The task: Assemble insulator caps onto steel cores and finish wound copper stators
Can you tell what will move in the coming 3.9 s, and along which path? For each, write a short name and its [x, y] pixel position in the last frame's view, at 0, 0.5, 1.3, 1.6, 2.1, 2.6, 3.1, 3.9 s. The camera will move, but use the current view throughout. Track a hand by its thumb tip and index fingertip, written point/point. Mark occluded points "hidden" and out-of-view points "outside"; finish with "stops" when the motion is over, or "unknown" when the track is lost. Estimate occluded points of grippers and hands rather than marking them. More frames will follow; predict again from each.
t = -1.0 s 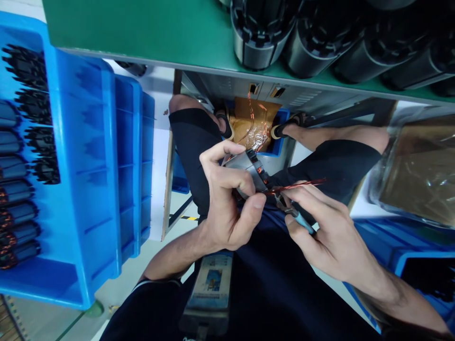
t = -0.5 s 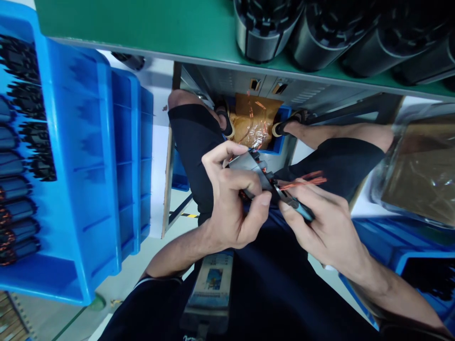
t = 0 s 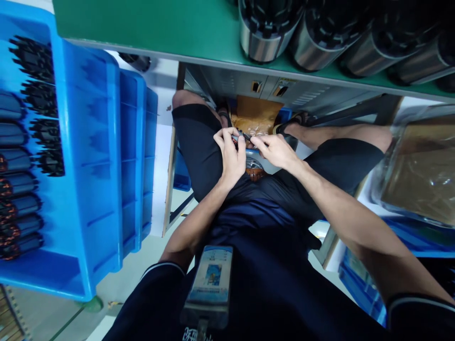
copper-wound stator: [242, 144] [246, 159] [253, 171] [258, 176] [256, 147] [264, 172] [268, 180] [273, 184]
blue-handled wire cutters: [257, 147] [278, 149] [301, 193] [300, 196] [276, 144] [300, 174] [306, 185] [304, 187]
left hand: [243, 134]/[238, 138] [260, 184]/[241, 143] [260, 180]/[258, 151] [266, 188]/[264, 156] [259, 132]/[256, 140] [279, 194]/[270, 153] [279, 206]/[276, 163] [271, 165]/[270, 172]
right hand: [248, 134]/[253, 150] [253, 174]/[255, 168] [297, 192]/[270, 164] [295, 193]/[270, 168] [273, 150]/[265, 143] [296, 172]/[279, 140] [297, 182]/[286, 147] [297, 179]/[278, 151]

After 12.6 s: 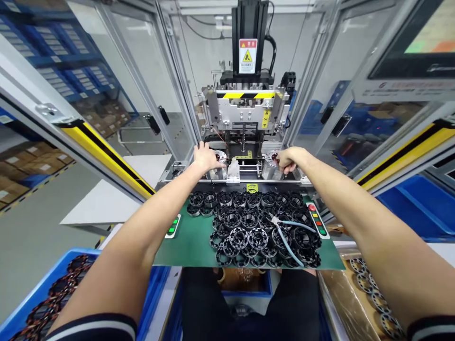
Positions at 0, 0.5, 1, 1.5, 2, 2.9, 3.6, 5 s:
copper-wound stator: [219, 156] [210, 130] [187, 244] [189, 230] stops
copper-wound stator: [276, 158] [276, 158] [271, 150] [197, 248] [202, 237] stops
steel core with black insulator caps: hidden hidden hidden hidden hidden outside [183, 319] [240, 269]
steel core with black insulator caps: hidden hidden hidden hidden hidden outside outside [237, 337]
left hand: [222, 164]/[215, 156] [217, 140]/[212, 132] [192, 253]/[184, 249] [173, 255]/[173, 243] outside outside outside outside
right hand: [271, 171]/[274, 168] [271, 169]/[274, 165] [259, 155]/[266, 156] [201, 262]/[202, 249] [174, 313]/[168, 303] outside outside/[135, 317] [230, 297]/[237, 280]

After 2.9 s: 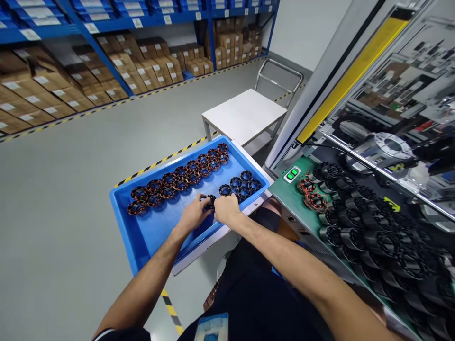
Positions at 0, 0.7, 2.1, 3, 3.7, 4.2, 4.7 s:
steel core with black insulator caps: [221, 200] [346, 251] [411, 270] outside outside outside outside
steel core with black insulator caps: [208, 204] [281, 224] outside [364, 252] [320, 236] [372, 240] [384, 248]
left hand: [214, 209]/[211, 204] [276, 235]/[260, 232] outside/[445, 339] [355, 249]/[335, 248] [319, 239]/[301, 222] [370, 237]/[346, 237] [397, 257]/[360, 226]
right hand: [209, 215]/[213, 205] [404, 265]/[360, 224] outside outside outside unknown

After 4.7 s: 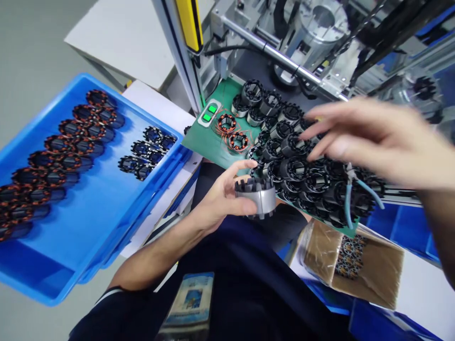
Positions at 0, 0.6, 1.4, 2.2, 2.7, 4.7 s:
copper-wound stator: [238, 142] [238, 142] [227, 150] [210, 141] [205, 150] [186, 224]
steel core with black insulator caps: [256, 198] [284, 142] outside [331, 0] stops
left hand: [259, 210]/[258, 167] [251, 180]/[240, 146] [230, 159]/[225, 153] [228, 151]/[216, 134] [225, 150]/[210, 133] [204, 223]/[193, 205]
right hand: [328, 153]/[307, 118] [287, 167]/[284, 135] [315, 29]/outside outside outside [398, 76]/[419, 59]

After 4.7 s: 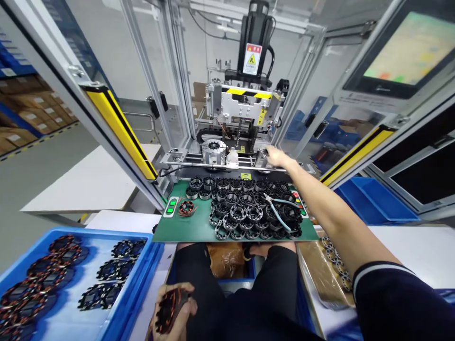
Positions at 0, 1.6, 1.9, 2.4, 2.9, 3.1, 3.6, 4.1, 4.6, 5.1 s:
copper-wound stator: [172, 309] [233, 282] [236, 285] [234, 282] [240, 291] [244, 292] [244, 286] [244, 306] [252, 322] [245, 297]
left hand: [189, 297]/[176, 290] [247, 295]/[236, 278] [253, 297]/[239, 277] [255, 302]/[243, 277] [257, 305]/[244, 272] [258, 321]/[247, 278] [247, 291]/[249, 279] [262, 326]/[253, 289] outside/[257, 289] [265, 319]/[250, 284]
right hand: [257, 152]/[260, 144] [252, 310]/[247, 273] [251, 296]/[242, 281] [268, 303]/[261, 300] [256, 295]/[255, 283] [255, 293]/[260, 295] [257, 321]/[260, 314] [255, 306]/[262, 315] [260, 300]/[263, 299] [264, 313]/[259, 314]

